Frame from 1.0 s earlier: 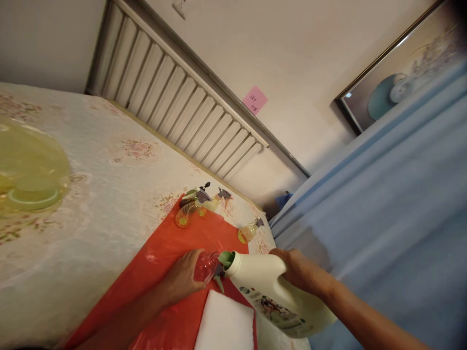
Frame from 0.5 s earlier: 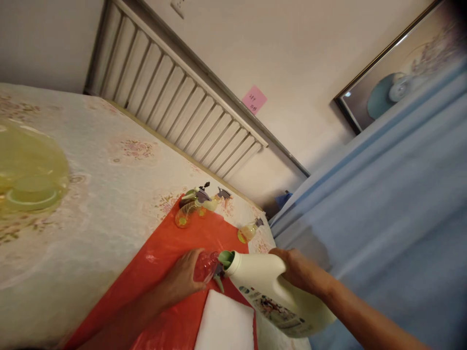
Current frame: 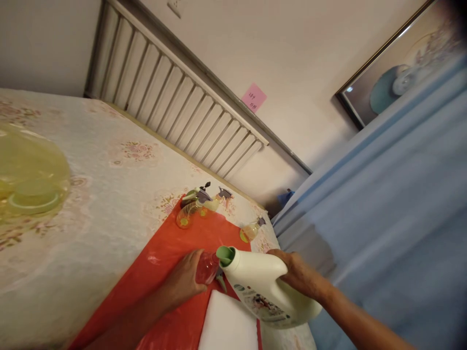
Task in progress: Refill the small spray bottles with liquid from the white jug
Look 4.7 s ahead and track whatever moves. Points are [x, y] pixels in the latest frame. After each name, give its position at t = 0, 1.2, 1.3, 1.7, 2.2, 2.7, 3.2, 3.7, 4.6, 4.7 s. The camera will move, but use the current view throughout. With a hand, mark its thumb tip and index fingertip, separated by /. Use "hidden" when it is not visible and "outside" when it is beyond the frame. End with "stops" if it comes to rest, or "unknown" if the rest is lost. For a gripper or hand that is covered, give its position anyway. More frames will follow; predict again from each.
white jug with green spout: [267, 288] [198, 232] [195, 234] [185, 244] stops
red translucent spray bottle: [207, 269] [214, 296] [214, 296] [211, 290] stops
grey and green trigger spray head: [220, 277] [220, 277] [220, 277] [220, 277] [230, 267] [240, 256] [286, 243] [258, 267] [238, 279] [236, 280]
right hand: [275, 271]/[270, 270] [220, 224]/[215, 218] [217, 225]/[213, 218] [213, 247]/[213, 228] unknown

